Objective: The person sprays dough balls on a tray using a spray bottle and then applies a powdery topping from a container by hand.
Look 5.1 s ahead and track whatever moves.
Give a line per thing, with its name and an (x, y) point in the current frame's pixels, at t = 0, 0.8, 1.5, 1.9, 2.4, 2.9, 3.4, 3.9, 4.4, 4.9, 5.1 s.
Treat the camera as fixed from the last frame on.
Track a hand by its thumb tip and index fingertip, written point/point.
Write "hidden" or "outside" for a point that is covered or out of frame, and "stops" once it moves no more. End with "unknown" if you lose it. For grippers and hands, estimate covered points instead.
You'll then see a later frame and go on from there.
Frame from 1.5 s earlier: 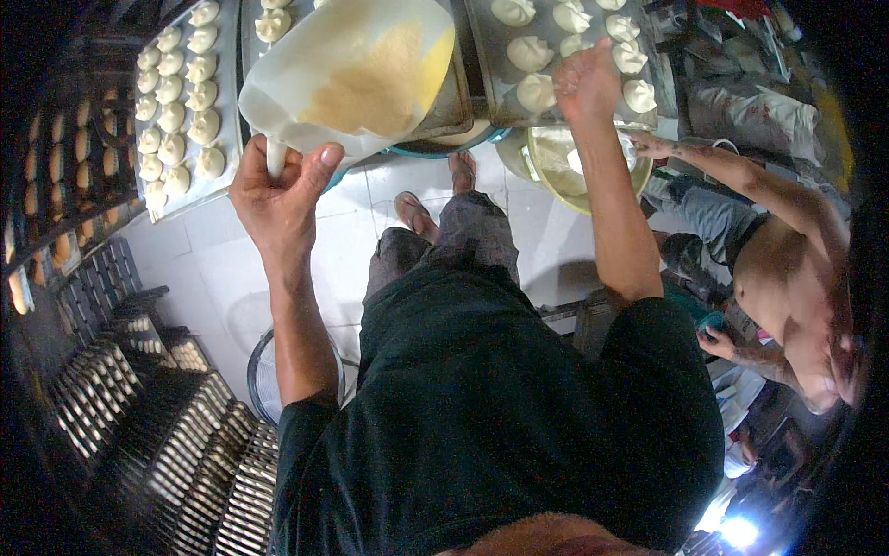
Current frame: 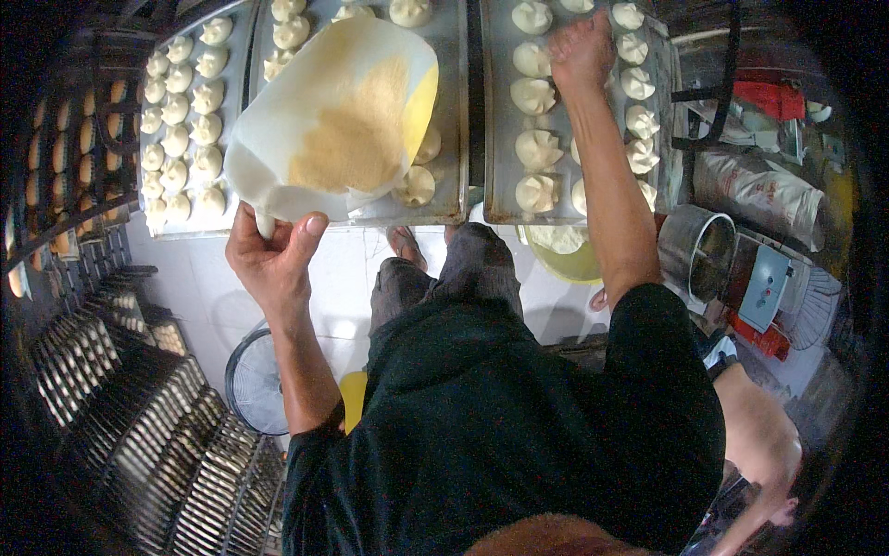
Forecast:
translucent plastic jug scoop of tan powder: (335, 122) (367, 89) (462, 136) (512, 208) (442, 163) (425, 129) (440, 112) (466, 89) (522, 148) (557, 194) (567, 174)
left hand: (316, 207)/(281, 181) (353, 183)/(313, 155) (448, 232)/(420, 183) (501, 267)/(478, 224) (411, 221)/(376, 209) (389, 203)/(358, 183) (407, 186)/(373, 147) (441, 161)/(405, 132) (487, 230)/(463, 178) (530, 254)/(506, 212) (522, 229)/(496, 192)
right hand: (603, 15)/(593, 31) outside (451, 187)/(434, 159) (547, 154)/(537, 178) (666, 173)/(642, 188) (670, 134)/(646, 148) (665, 91)/(648, 102) (663, 53)/(650, 66) (493, 202)/(473, 169) (650, 150)/(629, 165) (725, 195)/(705, 205)

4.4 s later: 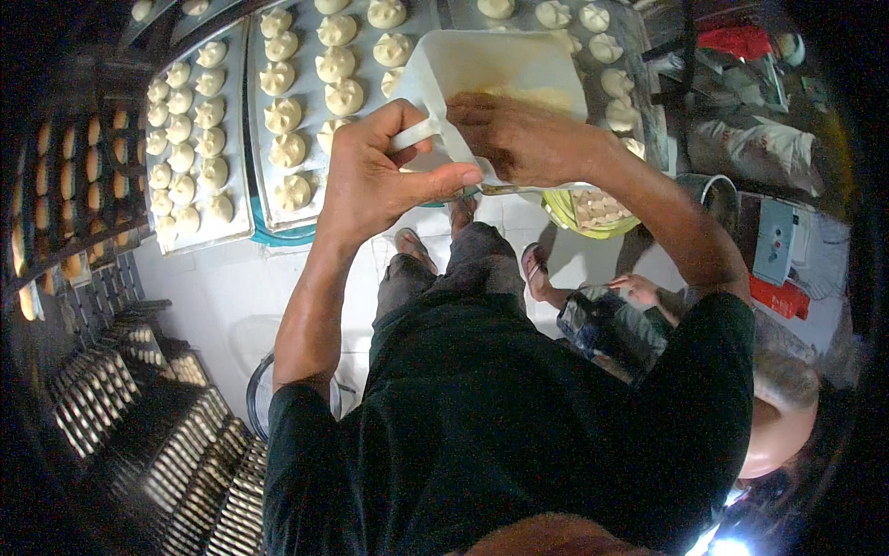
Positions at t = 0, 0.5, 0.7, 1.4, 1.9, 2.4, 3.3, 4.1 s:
translucent plastic jug scoop of tan powder: (489, 97) (530, 134) (535, 115) (501, 73) (492, 47) (481, 33) (516, 25) (416, 19)
left hand: (471, 174)/(443, 135) (517, 193)/(489, 162) (504, 171)/(475, 142) (465, 124)/(432, 92) (463, 95)/(424, 75) (461, 84)/(420, 56) (505, 70)/(466, 58) (406, 71)/(363, 59)
right hand: (479, 163)/(456, 137) (613, 88)/(598, 106) (704, 128)/(686, 140) (694, 104)/(675, 110) (678, 72)/(662, 78) (658, 34)/(647, 39) (495, 73)/(486, 66) outside

